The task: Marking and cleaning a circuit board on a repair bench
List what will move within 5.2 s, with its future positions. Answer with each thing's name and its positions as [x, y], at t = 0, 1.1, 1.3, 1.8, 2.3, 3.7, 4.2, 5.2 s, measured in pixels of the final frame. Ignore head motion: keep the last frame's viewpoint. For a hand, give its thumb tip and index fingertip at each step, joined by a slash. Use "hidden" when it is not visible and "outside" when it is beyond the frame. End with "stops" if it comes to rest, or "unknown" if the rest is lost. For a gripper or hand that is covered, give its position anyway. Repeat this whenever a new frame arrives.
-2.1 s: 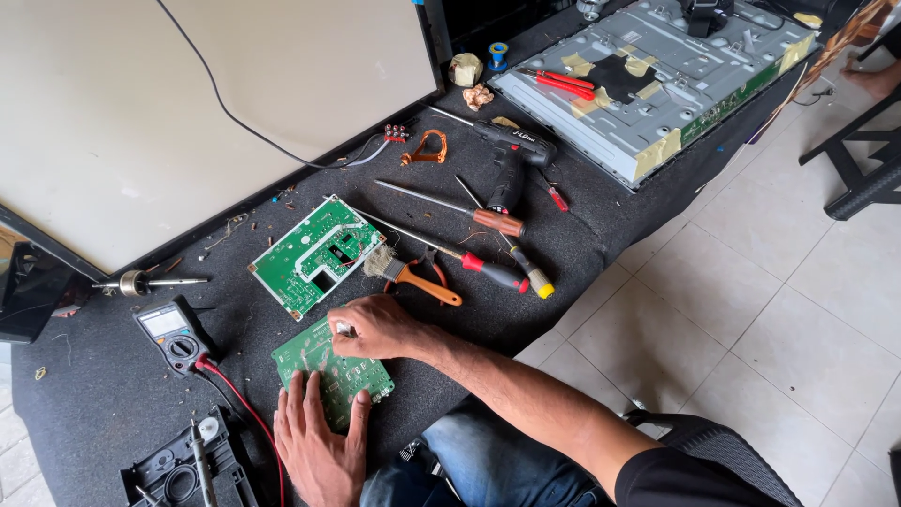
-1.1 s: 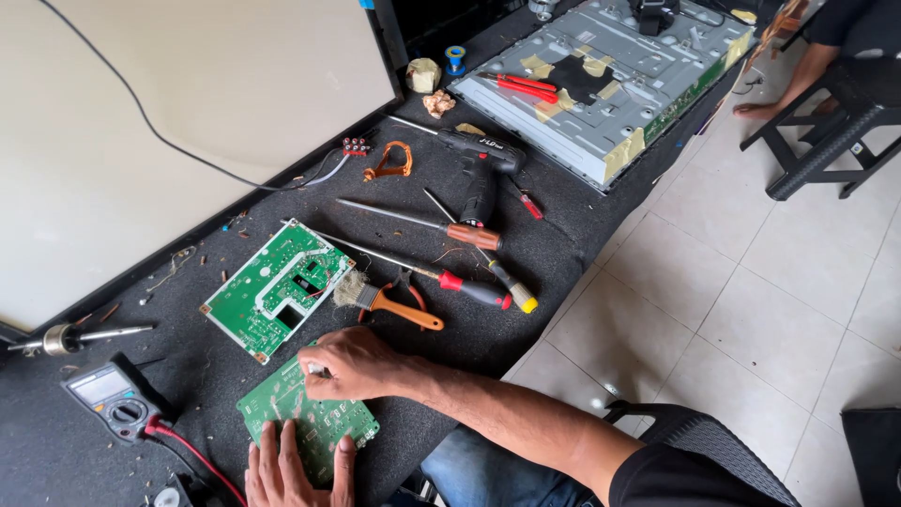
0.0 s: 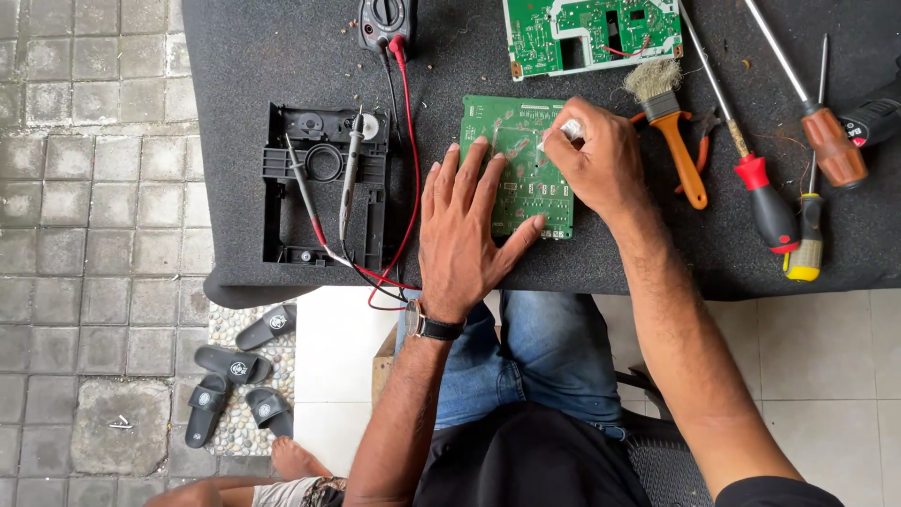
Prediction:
small white marking tool: [569, 131] [567, 125] [569, 132] [568, 132] [570, 134] [566, 132] [568, 133] [613, 148]
right hand: [549, 133]/[555, 138] [556, 123]/[559, 134] [548, 128]/[554, 134] [550, 129]/[554, 132] [550, 131]/[557, 140] [551, 134]/[557, 143] [549, 134]/[557, 144] [593, 137]/[589, 136]

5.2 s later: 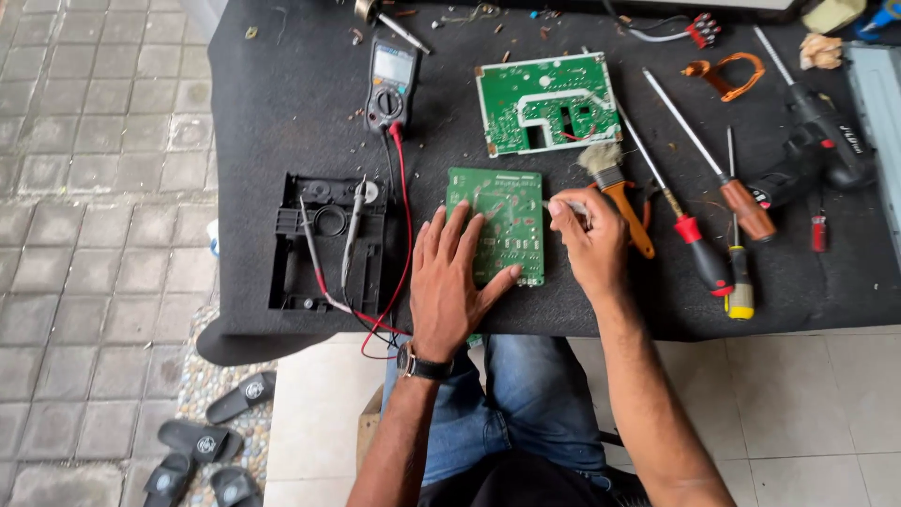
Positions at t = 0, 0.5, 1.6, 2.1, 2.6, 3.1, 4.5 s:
orange-handled paintbrush: [617, 197] [617, 197] [561, 215] [504, 240] [514, 228] [456, 220] [468, 224]
small white marking tool: [573, 208] [685, 227] [598, 248] [571, 248] [558, 229] [583, 231] [574, 234]
left hand: [521, 271]/[481, 218] [516, 271]/[481, 220] [510, 265]/[488, 222] [499, 239]/[502, 213] [527, 235]/[534, 218] [489, 234]/[486, 212] [485, 232]/[483, 208]
right hand: [556, 200]/[553, 199] [667, 206]/[663, 189] [595, 240]/[594, 219] [575, 265]/[569, 232] [542, 229]/[540, 207] [571, 223]/[557, 207] [564, 228]/[548, 214]

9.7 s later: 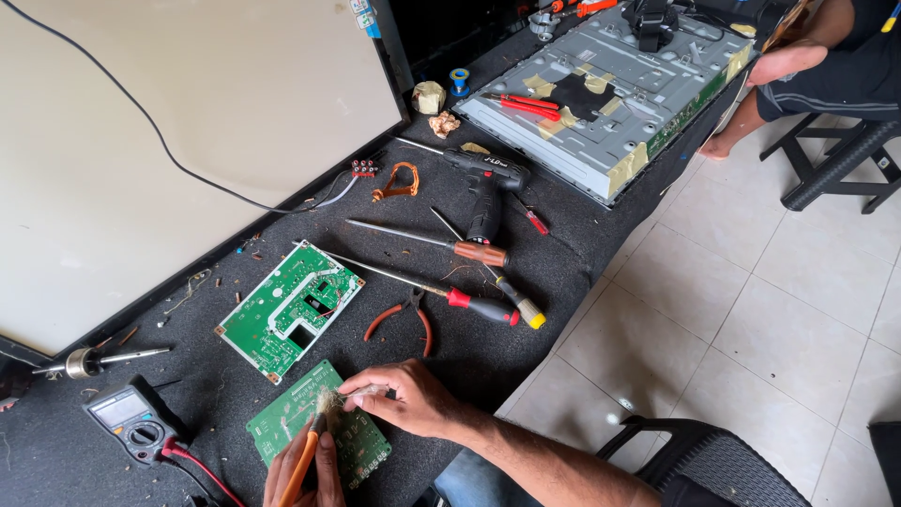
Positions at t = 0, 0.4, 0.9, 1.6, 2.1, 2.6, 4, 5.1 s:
orange-handled paintbrush: [310, 444] [310, 443] [309, 445] [313, 444] [317, 444] [318, 448] [309, 487] [303, 465]
left hand: [326, 436]/[313, 418] [326, 435]/[314, 419] [326, 436]/[313, 419] [329, 436]/[316, 420] [329, 435]/[317, 425] [332, 437]/[321, 419] [315, 449]/[306, 431] [302, 451]/[289, 431]

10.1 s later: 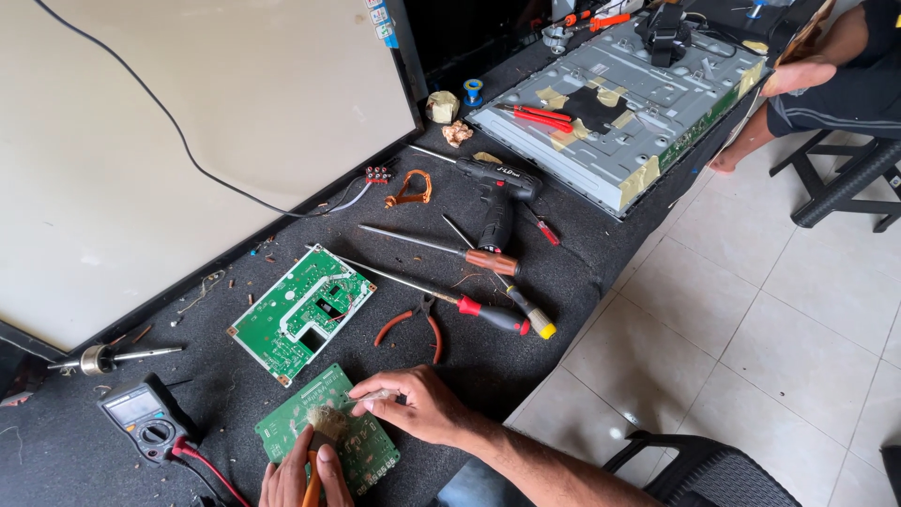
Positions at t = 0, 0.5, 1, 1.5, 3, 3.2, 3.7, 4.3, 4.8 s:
orange-handled paintbrush: [317, 461] [317, 461] [319, 461] [320, 459] [316, 479] [311, 483] [314, 483] [323, 477] [322, 483]
left hand: [321, 447]/[307, 427] [321, 449]/[307, 428] [322, 449]/[312, 430] [325, 447]/[312, 428] [326, 453]/[313, 432] [312, 455]/[298, 438] [318, 457]/[305, 438] [330, 446]/[317, 426] [341, 455]/[327, 443]

